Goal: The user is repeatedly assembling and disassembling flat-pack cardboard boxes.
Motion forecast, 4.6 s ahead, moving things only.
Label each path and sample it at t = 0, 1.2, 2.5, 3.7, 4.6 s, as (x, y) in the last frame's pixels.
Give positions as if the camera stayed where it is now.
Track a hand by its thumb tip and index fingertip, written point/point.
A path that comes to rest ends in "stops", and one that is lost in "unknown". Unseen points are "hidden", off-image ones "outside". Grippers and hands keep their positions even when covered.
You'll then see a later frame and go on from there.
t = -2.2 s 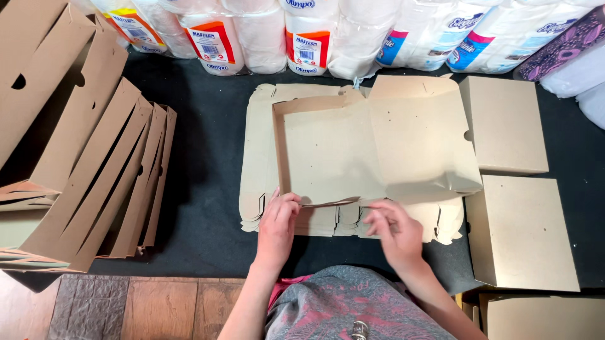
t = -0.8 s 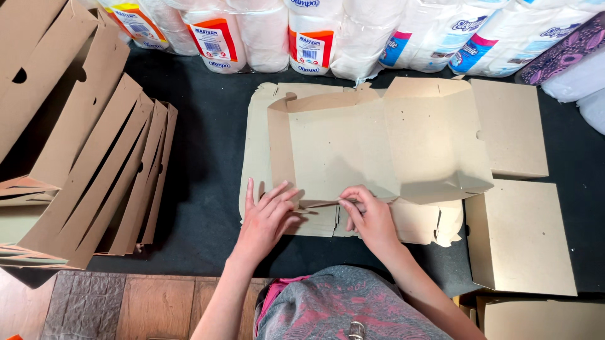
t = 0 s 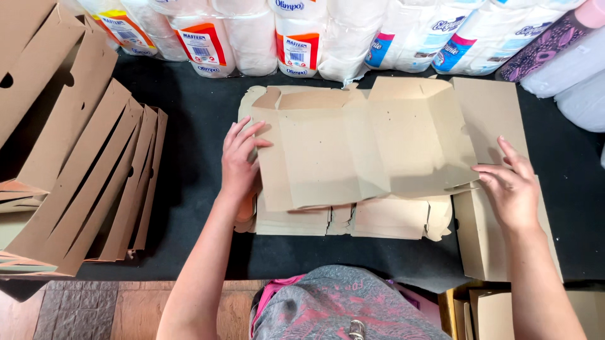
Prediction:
brown cardboard box with hinged lid: (364, 146) (338, 143) (344, 136) (373, 138) (373, 138)
brown cardboard box with hinged lid: (492, 236) (492, 236) (492, 236) (492, 236) (538, 193)
left hand: (263, 147)/(267, 147) (255, 178)/(230, 150) (349, 209)/(347, 172) (305, 224)/(294, 187) (343, 220)/(342, 183)
right hand: (484, 176)/(482, 169) (432, 173)/(444, 150) (427, 170)/(444, 145) (479, 243)/(507, 231) (566, 242)/(598, 263)

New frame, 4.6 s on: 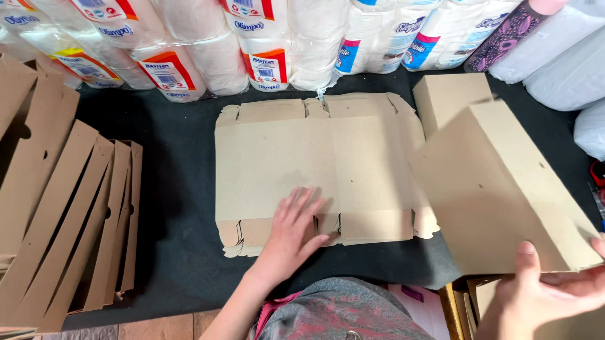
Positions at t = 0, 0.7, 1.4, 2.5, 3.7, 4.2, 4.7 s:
brown cardboard box with hinged lid: (506, 189) (294, 153) (326, 136) (332, 153) (336, 152) stops
left hand: (325, 233)/(320, 195) (289, 191)/(258, 156) (344, 200)/(324, 138) (257, 194)/(246, 167) (309, 205)/(309, 207) (292, 207)/(291, 204) (273, 213)/(276, 210)
right hand: (539, 233)/(571, 250) (327, 205)/(331, 175) (339, 184)/(335, 147) (415, 184)/(419, 158) (326, 210)/(324, 213) (341, 223)/(340, 220) (306, 207)/(299, 207)

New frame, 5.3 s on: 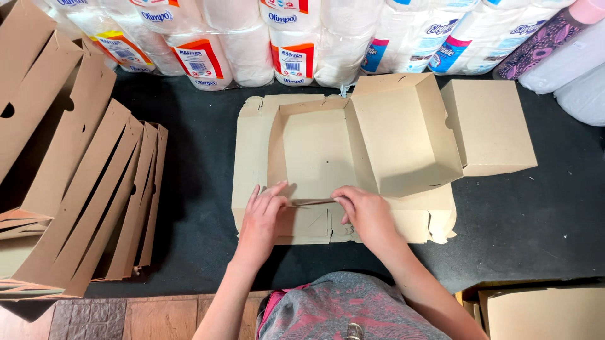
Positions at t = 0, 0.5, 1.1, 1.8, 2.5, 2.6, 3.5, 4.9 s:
brown cardboard box with hinged lid: (363, 144) (353, 150) (314, 154) (310, 153) (312, 152) (313, 154) stops
left hand: (286, 208)/(287, 207) (262, 190)/(270, 182) (345, 235)/(341, 221) (362, 208)/(354, 210) (348, 209)/(352, 207) (345, 209)/(350, 206) (318, 198)/(321, 209) (331, 199)/(329, 208)
right hand: (340, 199)/(332, 200) (383, 211)/(387, 214) (384, 215)/(377, 205) (372, 214)/(373, 214) (360, 214)/(359, 189) (362, 210)/(358, 190) (359, 205)/(356, 205) (349, 198)/(348, 204)

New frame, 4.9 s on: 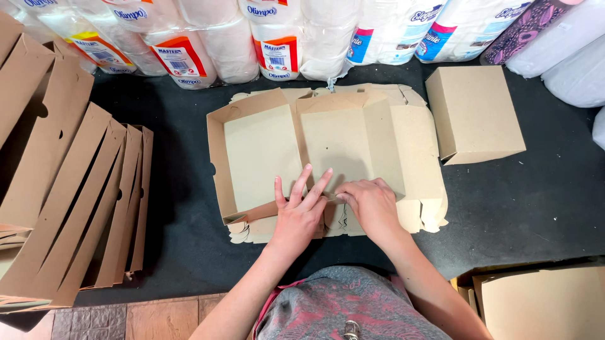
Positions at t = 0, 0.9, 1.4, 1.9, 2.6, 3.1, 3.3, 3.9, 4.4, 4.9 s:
brown cardboard box with hinged lid: (304, 153) (349, 148) (355, 148) (359, 145) (332, 169) (325, 164) (336, 167) (313, 161) stops
left hand: (320, 197)/(319, 206) (305, 204)/(301, 210) (286, 207)/(286, 206) (281, 222)/(278, 221) (253, 223)/(238, 220) (355, 253)/(356, 253) (395, 284)/(418, 249) (382, 199)/(386, 196) (385, 193)/(382, 196) (386, 195)/(382, 201)
right hand: (339, 195)/(338, 200) (335, 211)/(334, 192) (327, 197)/(324, 197) (340, 195)/(334, 194) (429, 198)/(450, 176) (458, 200)/(430, 179) (428, 197)/(443, 167) (428, 141)/(448, 119) (400, 202)/(398, 193) (397, 202)/(395, 200)

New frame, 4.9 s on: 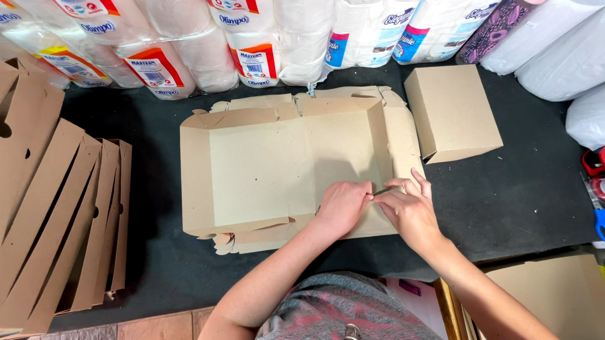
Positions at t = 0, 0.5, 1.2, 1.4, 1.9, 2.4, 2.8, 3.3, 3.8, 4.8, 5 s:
brown cardboard box with hinged lid: (295, 167) (295, 168) (283, 168) (287, 155) (290, 146) (287, 173) (295, 156) (302, 152) (308, 157) (241, 171) (241, 171)
left hand: (368, 195)/(364, 201) (368, 209)/(366, 209) (193, 189)/(196, 179) (173, 210)/(161, 200) (214, 186)/(195, 167) (237, 205)/(208, 179) (316, 190)/(313, 165) (317, 139)/(317, 119) (316, 133)/(315, 118) (302, 226)/(298, 198) (302, 228)/(298, 200)
right hand: (379, 202)/(377, 199) (420, 215)/(399, 202) (423, 155)/(412, 150) (495, 147)/(503, 138) (416, 162)/(426, 143) (382, 184)/(392, 163) (327, 180)/(317, 160) (328, 178)/(322, 158) (343, 125)/(346, 109) (507, 134)/(492, 148) (499, 137)/(507, 136)

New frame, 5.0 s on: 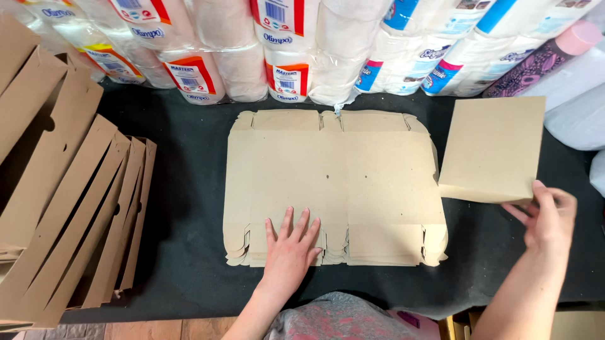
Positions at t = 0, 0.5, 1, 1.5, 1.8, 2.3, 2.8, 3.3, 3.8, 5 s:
brown cardboard box with hinged lid: (493, 150) (400, 136) (329, 166) (344, 170) (344, 175) (334, 174) (336, 176) (342, 171) (313, 168) (311, 167)
left hand: (319, 247)/(318, 218) (325, 222)/(319, 182) (330, 213)/(303, 169) (340, 223)/(338, 183) (361, 239)/(349, 190) (303, 222)/(273, 185) (307, 224)/(270, 189) (272, 220)/(251, 188) (219, 213)/(241, 197) (352, 241)/(362, 213)
right hand: (531, 181)/(538, 179) (447, 194)/(447, 168) (365, 206)/(368, 182) (352, 226)/(361, 190) (354, 224)/(360, 166) (384, 204)/(413, 163) (362, 226)/(386, 189) (399, 211)/(426, 175) (386, 207)/(399, 188) (374, 219)/(375, 219)

